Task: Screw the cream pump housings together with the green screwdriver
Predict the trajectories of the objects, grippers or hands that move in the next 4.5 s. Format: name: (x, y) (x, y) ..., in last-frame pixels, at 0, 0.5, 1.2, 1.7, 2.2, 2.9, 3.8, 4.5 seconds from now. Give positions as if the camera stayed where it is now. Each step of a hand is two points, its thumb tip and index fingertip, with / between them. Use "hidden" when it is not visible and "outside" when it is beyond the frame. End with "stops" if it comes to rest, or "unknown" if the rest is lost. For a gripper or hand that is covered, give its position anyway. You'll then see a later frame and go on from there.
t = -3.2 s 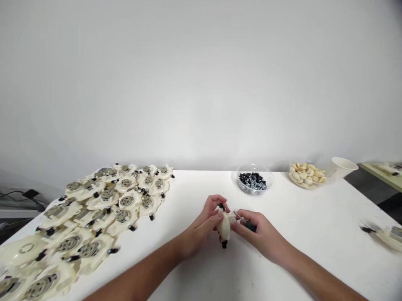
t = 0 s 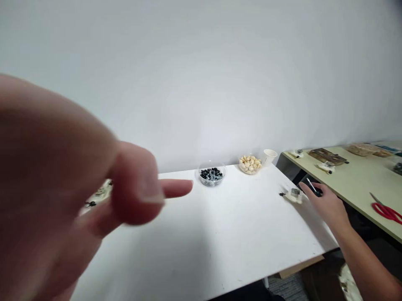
green screwdriver: (315, 188) (245, 197) (204, 202) (204, 202) (205, 202) (205, 200) (208, 214) (210, 208)
cream pump housing: (293, 196) (235, 201) (198, 207) (198, 206) (198, 207) (198, 206) (192, 209) (192, 209)
right hand: (300, 186)/(308, 187) (235, 196)/(235, 194) (192, 212)/(194, 202) (192, 210)/(194, 202) (193, 210)/(194, 203) (193, 211)/(195, 201) (197, 212)/(189, 212) (197, 210)/(194, 209)

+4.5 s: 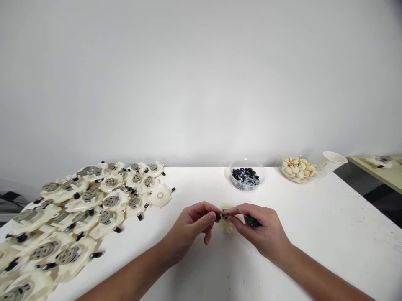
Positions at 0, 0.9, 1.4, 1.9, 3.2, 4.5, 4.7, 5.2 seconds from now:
green screwdriver: (250, 220) (250, 226) (248, 221) (249, 222) (249, 225) (246, 227) stops
left hand: (217, 213)/(221, 217) (224, 228)/(221, 225) (226, 228)/(224, 224) (224, 225)/(225, 221) (223, 222)/(224, 220) (222, 222)/(224, 219) stops
right hand: (233, 219)/(229, 216) (230, 225)/(227, 222) (228, 222)/(227, 222) (230, 222)/(227, 221) (230, 226)/(228, 224) (228, 228)/(225, 225) (230, 227)/(224, 225) (230, 225)/(226, 222)

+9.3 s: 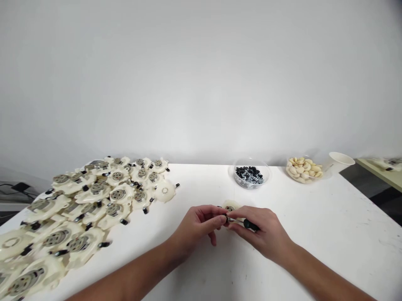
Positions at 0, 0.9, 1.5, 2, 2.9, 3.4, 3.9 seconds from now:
green screwdriver: (249, 225) (249, 224) (246, 225) (250, 225) (244, 210) stops
small black fitting with screw: (226, 219) (227, 221) (228, 222) (226, 220) (215, 199) (213, 196) (214, 201)
left hand: (227, 218)/(231, 216) (228, 225)/(229, 223) (230, 227)/(228, 228) (229, 224)/(227, 224) (215, 201)/(213, 201) (214, 200)/(215, 198) (214, 201)/(214, 204)
right hand: (231, 226)/(227, 218) (232, 222)/(227, 221) (235, 224)/(225, 219) (233, 226)/(230, 218) (239, 211)/(229, 204) (238, 208)/(236, 205) (237, 211)/(235, 207)

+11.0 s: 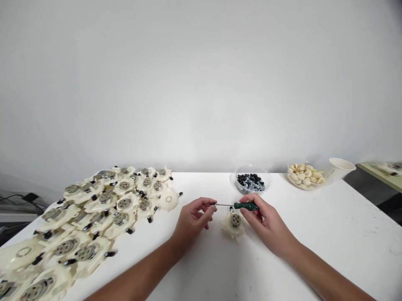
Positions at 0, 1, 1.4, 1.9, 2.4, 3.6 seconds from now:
green screwdriver: (244, 206) (244, 212) (250, 216) (246, 213) (246, 216) (248, 213)
left hand: (215, 207)/(216, 204) (215, 211)/(218, 208) (217, 215)/(220, 211) (215, 212)/(218, 209) (217, 213)/(219, 210) (214, 208)/(216, 206)
right hand: (243, 208)/(240, 206) (239, 213)/(242, 220) (239, 215)/(243, 219) (240, 214)/(241, 214) (239, 214)/(244, 222) (240, 211)/(243, 221)

